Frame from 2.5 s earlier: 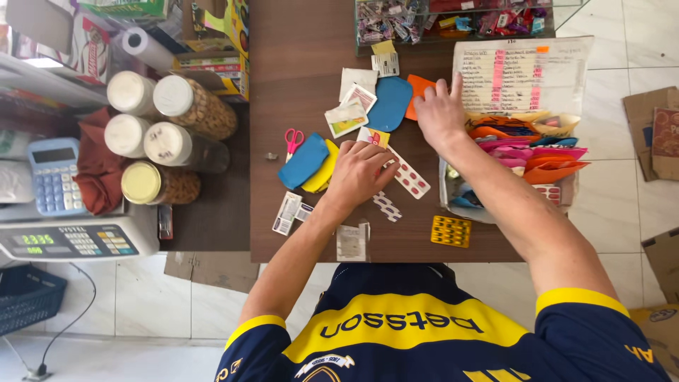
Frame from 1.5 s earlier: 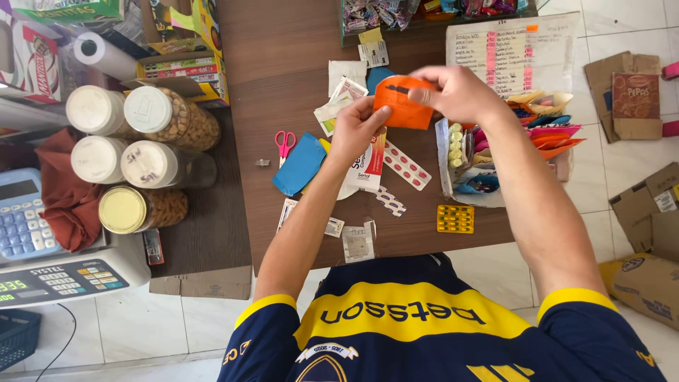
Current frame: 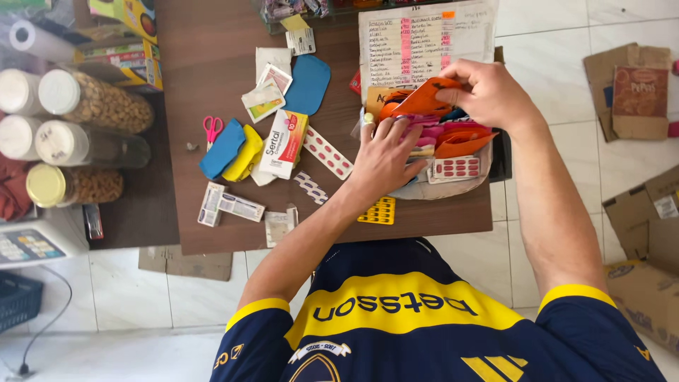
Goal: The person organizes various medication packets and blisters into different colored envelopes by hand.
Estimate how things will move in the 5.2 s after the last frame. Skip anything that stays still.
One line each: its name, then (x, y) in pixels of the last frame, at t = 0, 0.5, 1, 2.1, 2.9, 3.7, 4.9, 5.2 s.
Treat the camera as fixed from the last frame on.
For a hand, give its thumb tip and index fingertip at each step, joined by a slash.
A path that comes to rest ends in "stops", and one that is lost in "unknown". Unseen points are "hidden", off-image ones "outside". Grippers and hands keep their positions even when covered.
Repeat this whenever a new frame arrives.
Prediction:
orange envelope: (426, 99) (424, 104) (420, 101) (401, 114) (410, 112) stops
left hand: (427, 160)/(418, 126) (428, 155)/(419, 137) (425, 152)/(414, 122) (443, 166)/(419, 123) (407, 178)/(422, 149) (404, 179)/(428, 153) (403, 186)/(422, 149) (397, 198)/(411, 159)
right hand: (437, 94)/(435, 86) (436, 100)/(433, 89) (432, 97)/(432, 87) (418, 116)/(413, 104) (428, 110)/(431, 109) (453, 176)/(462, 176) (422, 195)/(424, 191) (417, 197)/(420, 194)

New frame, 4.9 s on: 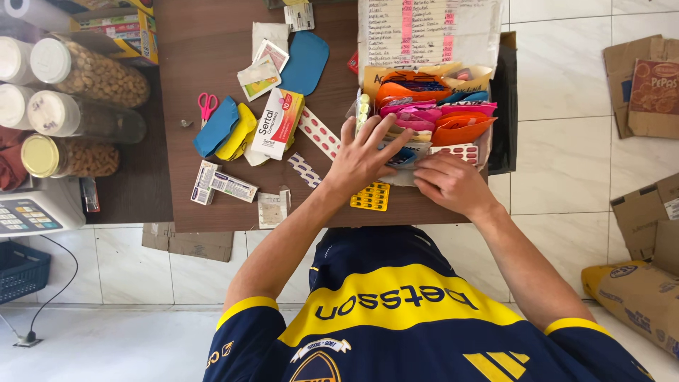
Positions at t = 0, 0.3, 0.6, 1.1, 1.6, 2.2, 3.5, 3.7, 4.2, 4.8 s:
long white blister pack of red pills: (320, 134) (320, 134) (320, 134) (318, 135) (326, 152) (329, 157) (319, 168) (327, 169) (388, 181) (440, 164)
left hand: (394, 170)/(413, 131) (387, 182)/(401, 142) (346, 189)/(343, 173) (308, 185)/(306, 169) (303, 184)/(301, 165) (313, 186)/(311, 165) (304, 158)/(316, 160) (308, 166)/(318, 162) (355, 186)/(361, 183) (384, 185)/(378, 164)
right hand: (412, 180)/(414, 176) (407, 181)/(411, 179) (398, 184)/(408, 185) (320, 177)/(318, 158) (329, 185)/(338, 158) (326, 184)/(333, 168) (328, 190)/(318, 183) (334, 193)/(338, 182) (407, 194)/(425, 175) (460, 172)/(470, 164)

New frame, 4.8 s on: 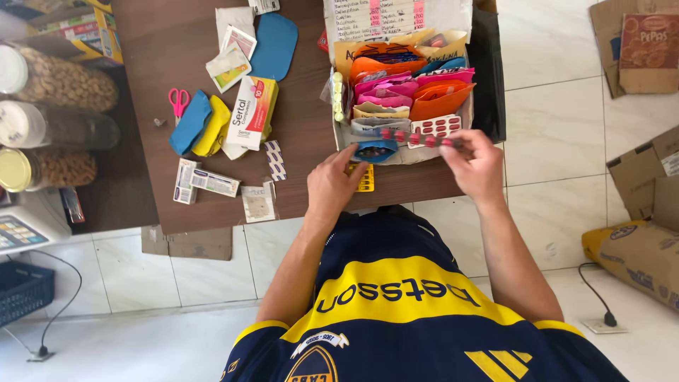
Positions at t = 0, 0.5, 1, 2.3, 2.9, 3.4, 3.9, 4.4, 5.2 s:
long white blister pack of red pills: (421, 139) (379, 137) (383, 135) (379, 148) (395, 144) (420, 138) (419, 137) (417, 140) (431, 138)
left hand: (366, 166)/(358, 146) (365, 157)/(363, 151) (362, 147)/(361, 146) (344, 128)/(346, 129) (348, 129)/(349, 131) (353, 133)/(354, 135) (355, 135)/(352, 139) (353, 132)/(348, 141) (350, 132)/(347, 135)
right hand: (442, 146)/(450, 136) (403, 141)/(405, 131) (418, 129)/(415, 124) (401, 149)/(401, 146) (421, 148)/(417, 141) (454, 133)/(448, 127) (426, 137)/(434, 134) (422, 146)/(429, 126) (443, 142)/(438, 133)

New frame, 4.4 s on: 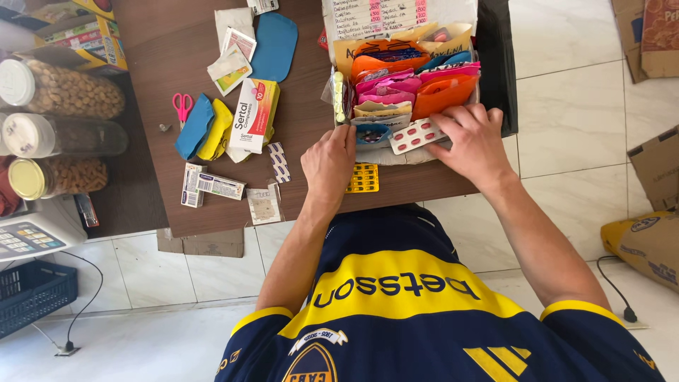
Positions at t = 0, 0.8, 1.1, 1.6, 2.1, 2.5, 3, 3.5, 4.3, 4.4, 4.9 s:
long white blister pack of red pills: (420, 135) (434, 133) (478, 99) (483, 70) (480, 68) (472, 73) (474, 66) hidden hidden hidden hidden
left hand: (353, 129)/(349, 138) (350, 129)/(347, 133) (360, 134)/(356, 134) (364, 133)/(359, 135) (366, 137)/(361, 139) (372, 137)/(365, 141) (459, 118)/(473, 97) (436, 97)/(467, 56) (432, 87)/(468, 54) (426, 92)/(475, 42) (436, 72)/(461, 50)
right hand: (426, 141)/(432, 121) (447, 137)/(442, 128) (480, 124)/(500, 91) (483, 97)/(498, 77) (470, 98)/(481, 80) (465, 91)/(470, 86) (472, 83)/(472, 61) (476, 60)/(471, 49) (470, 63)/(468, 35) (467, 62)/(471, 52) (469, 58)/(466, 52)

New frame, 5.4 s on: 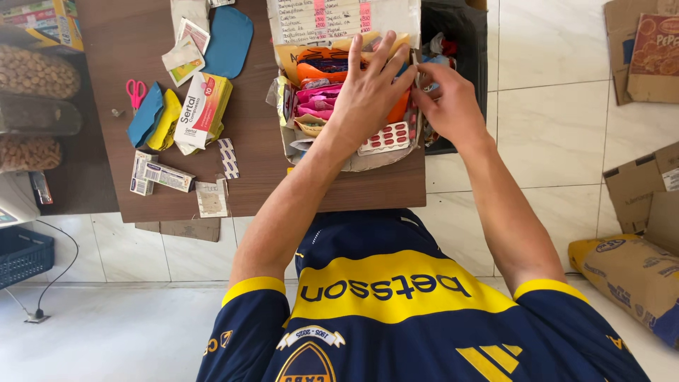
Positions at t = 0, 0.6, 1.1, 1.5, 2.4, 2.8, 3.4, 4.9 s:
long white blister pack of red pills: hidden (410, 91) hidden hidden (346, 136) stops
patterned adhesive bandage strip: (228, 158) (228, 158) (228, 158) (228, 158) (229, 167) (230, 171) (277, 182) (385, 160)
left hand: (385, 87)/(412, 65) (380, 126)/(409, 106) (370, 120)/(414, 97) (360, 174)/(362, 163) (235, 172)/(236, 164) (212, 170)/(208, 154) (260, 182)/(259, 171) (375, 174)/(371, 151)
right hand: (416, 90)/(413, 69) (410, 109)/(413, 79) (412, 108)/(417, 86) (431, 107)/(440, 94) (240, 167)/(228, 157) (232, 170)/(241, 156) (281, 186)/(288, 171) (397, 155)/(394, 152)

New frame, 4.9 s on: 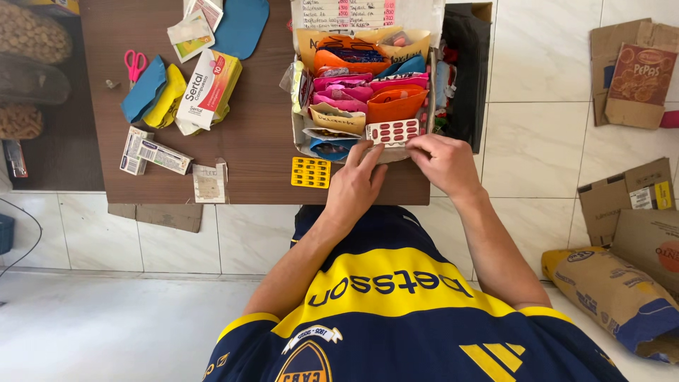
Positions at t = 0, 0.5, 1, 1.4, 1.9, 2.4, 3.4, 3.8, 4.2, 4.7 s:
Sertal medicine box: (208, 88) (208, 88) (208, 88) (208, 88) (208, 88) (213, 91) (229, 128) (227, 139) (226, 146) (222, 155)
left hand: (385, 168)/(383, 144) (383, 166)/(387, 153) (386, 170)/(387, 153) (384, 181)/(385, 163) (260, 196)/(256, 189) (189, 136)/(169, 107) (187, 113)/(193, 91) (196, 125)/(196, 106) (201, 135)/(200, 112) (194, 137)/(200, 125)
right hand: (409, 150)/(407, 147) (402, 159)/(399, 151) (401, 163)/(400, 154) (397, 163)/(398, 155) (274, 194)/(272, 188) (227, 130)/(205, 88) (234, 119)/(236, 93) (238, 129)/(238, 98) (231, 132)/(237, 125) (231, 135)/(238, 114)

